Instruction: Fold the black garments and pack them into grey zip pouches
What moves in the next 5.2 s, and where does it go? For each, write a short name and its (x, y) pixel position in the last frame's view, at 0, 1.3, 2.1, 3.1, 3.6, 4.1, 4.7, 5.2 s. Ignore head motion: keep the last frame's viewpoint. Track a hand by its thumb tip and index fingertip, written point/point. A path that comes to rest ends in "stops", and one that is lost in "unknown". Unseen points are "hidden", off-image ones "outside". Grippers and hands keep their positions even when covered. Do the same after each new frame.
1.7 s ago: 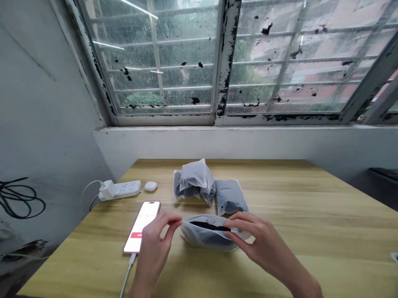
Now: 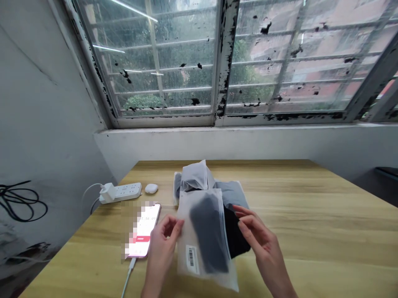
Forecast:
translucent grey zip pouch: (204, 238) (189, 226) stops
black garment with logo: (224, 232) (246, 250) (239, 245) (266, 234) (261, 252) (270, 259) (271, 258) (266, 250)
left hand: (187, 218)/(180, 231) (196, 239)/(198, 222) (194, 237)/(195, 224) (233, 262)/(231, 268) (218, 248)/(222, 233) (214, 238)/(219, 228) (196, 236)/(199, 222) (197, 235)/(199, 220)
right hand: (239, 221)/(236, 230) (258, 242)/(249, 244) (247, 247)/(238, 242) (334, 227)/(314, 220) (266, 227)/(262, 228) (289, 241)/(294, 253) (238, 247)/(225, 225) (234, 225)/(225, 214)

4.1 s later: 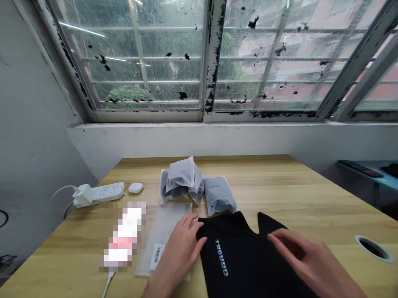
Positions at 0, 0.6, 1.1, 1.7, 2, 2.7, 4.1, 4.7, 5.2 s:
black garment with logo: (252, 257) (254, 253) (250, 246) (249, 256) stops
translucent grey zip pouch: (220, 195) (220, 195) (220, 195) (220, 195) (214, 187) (219, 181) (193, 227) (190, 225) (190, 227)
left hand: (201, 236)/(205, 225) (183, 236)/(186, 220) (183, 234)/(186, 218) (186, 238)/(185, 219) (186, 238)/(185, 219) (186, 238)/(185, 218) (165, 218)/(164, 218) (169, 219)/(172, 216) (174, 220)/(181, 227)
right hand: (269, 233)/(274, 244) (223, 242)/(211, 222) (219, 221)/(211, 210) (215, 194)/(212, 197) (224, 189)/(224, 184) (234, 179)/(229, 178) (231, 210)/(221, 210) (212, 217)/(204, 217) (209, 222)/(195, 221)

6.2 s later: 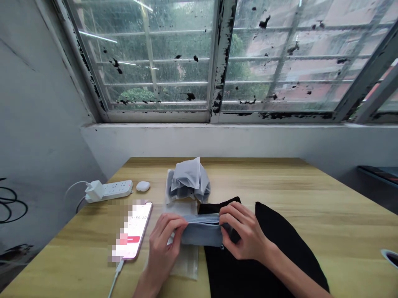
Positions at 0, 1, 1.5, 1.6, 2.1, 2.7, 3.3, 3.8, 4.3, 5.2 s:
translucent grey zip pouch: (202, 231) (214, 236) (203, 244) (203, 242) (209, 237) (206, 223) (207, 206) (195, 207) (188, 219) (186, 236)
black garment with logo: hidden (207, 217) (199, 212) (200, 212) (201, 213) (207, 222) (212, 206) (214, 204) (240, 207) (233, 205)
left hand: (181, 222)/(188, 227) (194, 222)/(194, 224) (171, 216)/(171, 218) (170, 214)/(172, 219) (170, 210)/(176, 210) (177, 216)/(182, 223) (182, 217)/(182, 228) (171, 209)/(174, 217) (165, 210)/(164, 224) (166, 215)/(163, 212)
right hand: (224, 225)/(220, 228) (226, 217)/(226, 224) (228, 210)/(229, 220) (227, 212)/(228, 219) (224, 212)/(225, 222) (213, 231)/(211, 218) (226, 206)/(224, 211) (231, 205)/(233, 216) (263, 180)/(265, 183) (205, 237)/(194, 232)

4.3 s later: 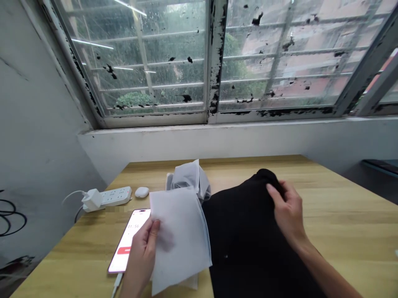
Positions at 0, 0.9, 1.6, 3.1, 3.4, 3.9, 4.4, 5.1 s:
translucent grey zip pouch: (180, 237) (180, 251) (176, 247) (180, 240) stops
black garment with logo: (243, 211) (235, 209) (235, 209) (235, 209) (235, 209) (230, 214) (230, 218) (237, 224)
left hand: (162, 218)/(163, 233) (165, 223)/(162, 219) (167, 232)/(174, 224) (174, 238)/(180, 223) (175, 239)/(180, 223) (172, 242)/(184, 224) (195, 220)/(197, 208) (207, 211)/(209, 213)
right hand: (264, 182)/(266, 185) (206, 245)/(195, 240) (193, 240)/(193, 237) (201, 252)/(194, 254) (204, 243)/(195, 247) (232, 212)/(224, 203) (237, 200)/(237, 207) (254, 195)/(252, 199)

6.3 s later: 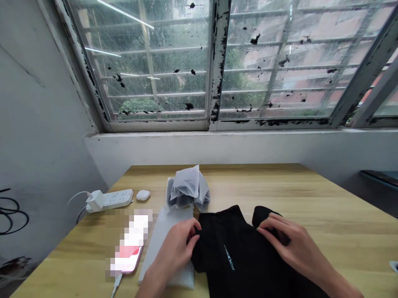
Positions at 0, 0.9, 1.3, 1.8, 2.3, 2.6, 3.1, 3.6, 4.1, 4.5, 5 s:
translucent grey zip pouch: (185, 183) (185, 183) (185, 183) (185, 185) (196, 194) (208, 213) (218, 233) (217, 239) (214, 234) (210, 235) (206, 235)
left hand: (195, 237)/(201, 235) (163, 246)/(178, 246) (167, 248)/(177, 254) (166, 249)/(177, 254) (168, 247)/(176, 256) (162, 243)/(171, 248) (180, 221)/(180, 208) (180, 224)/(180, 213) (178, 222)/(179, 226) (185, 226)/(185, 235) (184, 228)/(186, 237)
right hand: (259, 224)/(262, 236) (216, 210)/(211, 214) (198, 198)/(197, 195) (194, 191)/(194, 194) (210, 189)/(208, 192) (234, 206)/(230, 208) (251, 233)/(248, 231) (251, 241)/(249, 248) (249, 229)/(247, 231) (235, 227)/(232, 231) (211, 229)/(207, 234)

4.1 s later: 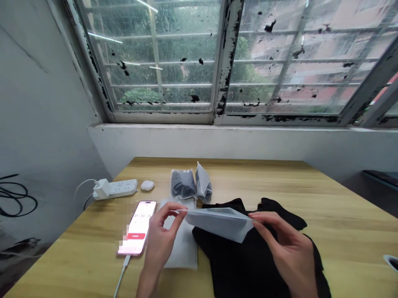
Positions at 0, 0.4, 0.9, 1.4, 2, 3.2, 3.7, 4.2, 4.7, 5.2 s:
translucent grey zip pouch: (219, 223) (216, 223) (212, 223) (222, 224) (217, 223) (208, 201) (187, 214) (175, 229) (186, 222) (187, 230)
black garment: hidden hidden hidden hidden (217, 217) (218, 199) (227, 208) (233, 224) (243, 222) (243, 222)
left hand: (184, 210)/(185, 214) (191, 214)/(191, 222) (190, 216)/(192, 224) (206, 220)/(211, 220) (184, 211)/(184, 218) (179, 207)/(180, 212) (164, 208)/(165, 222) (159, 209)/(159, 222) (164, 208)/(167, 220) (162, 210)/(167, 217)
right hand: (253, 219)/(251, 221) (240, 216)/(237, 220) (217, 218)/(213, 222) (237, 219)/(236, 224) (244, 217)/(245, 225) (230, 196)/(231, 203) (242, 209)/(244, 217) (250, 212)/(246, 212) (205, 218)/(219, 221) (200, 221)/(208, 223)

